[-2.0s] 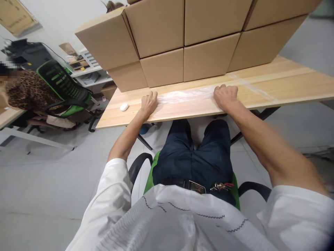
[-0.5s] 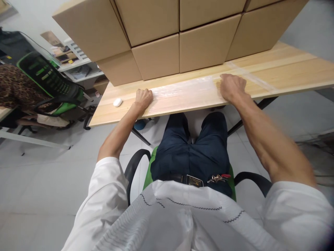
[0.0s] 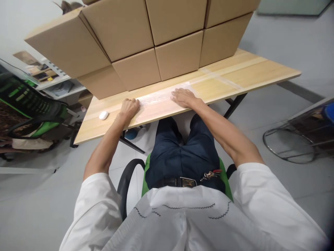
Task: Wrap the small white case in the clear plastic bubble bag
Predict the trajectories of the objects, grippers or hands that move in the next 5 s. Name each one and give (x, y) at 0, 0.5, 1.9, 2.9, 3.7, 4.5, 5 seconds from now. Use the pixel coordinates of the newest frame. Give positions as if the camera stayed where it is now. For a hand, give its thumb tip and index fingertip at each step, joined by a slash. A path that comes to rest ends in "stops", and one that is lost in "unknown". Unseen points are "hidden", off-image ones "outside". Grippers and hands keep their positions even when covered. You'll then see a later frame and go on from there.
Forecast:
left hand: (136, 105)/(137, 105) (135, 107)/(136, 105) (147, 106)/(146, 100) (156, 98)/(153, 94) (151, 99)/(146, 92) (149, 112)/(147, 107) (146, 115)/(144, 109)
right hand: (171, 97)/(171, 93) (183, 88)/(186, 84) (154, 102)/(156, 95) (159, 100)/(161, 93) (168, 102)/(171, 93) (188, 113)/(188, 97) (192, 111)/(193, 95)

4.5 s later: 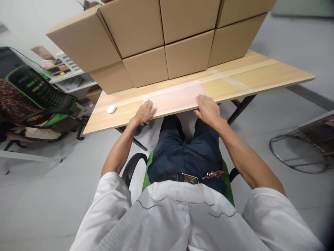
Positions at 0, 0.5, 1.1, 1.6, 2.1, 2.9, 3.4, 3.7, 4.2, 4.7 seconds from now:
left hand: (155, 109)/(153, 104) (152, 111)/(150, 106) (151, 111)/(149, 109) (149, 113)/(148, 108) (148, 114)/(150, 111) (149, 115)/(153, 112) (149, 116)/(153, 111) (149, 116)/(153, 112) (150, 116)/(153, 112) (120, 104)/(116, 101)
right hand: (193, 112)/(194, 95) (198, 110)/(199, 94) (201, 109)/(203, 95) (201, 108)/(206, 95) (176, 110)/(173, 109) (158, 105)/(161, 101) (154, 105)/(156, 101) (152, 101)/(155, 97) (150, 103)/(150, 97) (157, 106)/(153, 104)

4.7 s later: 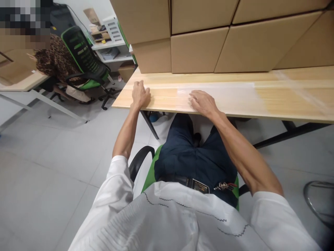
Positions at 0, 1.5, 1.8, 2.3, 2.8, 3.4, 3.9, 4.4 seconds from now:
small white case: hidden (170, 89) (181, 87) (188, 96) (186, 96) (186, 98) (185, 100) (185, 101)
left hand: (152, 85)/(148, 80) (170, 92)/(171, 90) (181, 91)/(183, 88) (190, 100)/(188, 95) (177, 101)/(177, 98) (182, 115)/(181, 106) (180, 112)/(182, 105) (178, 106)/(182, 106)
right hand: (191, 99)/(186, 95) (194, 104)/(190, 103) (194, 104)/(189, 103) (194, 104)/(189, 103) (192, 100)/(190, 93) (185, 101)/(181, 94) (184, 104)/(181, 96) (185, 106)/(182, 97)

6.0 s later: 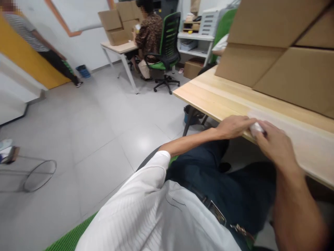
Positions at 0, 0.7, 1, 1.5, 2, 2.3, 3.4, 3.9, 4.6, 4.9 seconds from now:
small white case: (257, 128) (257, 123) (260, 124) (263, 124) (274, 121) (269, 121) (255, 122) (277, 118) (264, 117) (263, 118)
clear plastic bubble bag: (297, 142) (303, 143) (306, 143) (305, 145) (309, 148) (309, 148) (307, 145) (305, 145) (302, 145) (305, 144)
left hand: (244, 126)/(253, 126) (250, 118)/(250, 121) (256, 119)/(255, 123) (260, 124)/(264, 118) (264, 132)/(272, 126) (264, 131)/(270, 123) (246, 118)/(256, 112) unknown
right hand: (254, 130)/(250, 119) (253, 124)/(253, 119) (257, 125)/(255, 120) (259, 132)/(265, 118) (279, 118)/(269, 117) (274, 101)/(264, 108) (248, 125)/(251, 114) (261, 123)/(271, 108) (256, 120)/(257, 113) (256, 121)/(255, 114)

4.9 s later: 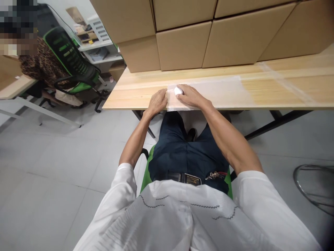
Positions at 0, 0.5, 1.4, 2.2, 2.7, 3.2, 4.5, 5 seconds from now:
small white case: (178, 91) (178, 91) (178, 90) (180, 89) (186, 92) (190, 94) (187, 94) (185, 93)
clear plastic bubble bag: (207, 93) (208, 93) (208, 92) (211, 91) stops
left hand: (166, 98)/(170, 92) (174, 111)/(173, 99) (167, 96)/(172, 94) (176, 88)/(176, 89) (186, 86)/(186, 87) (190, 88)/(188, 77) (187, 95)/(191, 85) (181, 88)/(180, 84)
right hand: (176, 96)/(173, 91) (177, 96)/(173, 90) (177, 96)/(174, 90) (180, 94)/(178, 86) (178, 95)/(181, 76) (189, 88)/(191, 77) (189, 99)/(188, 91) (188, 98)/(186, 97)

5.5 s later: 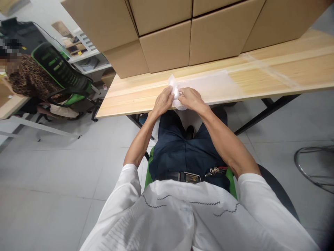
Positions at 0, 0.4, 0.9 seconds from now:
right hand: (179, 97)/(177, 98) (179, 95)/(174, 91) (178, 92)/(176, 85)

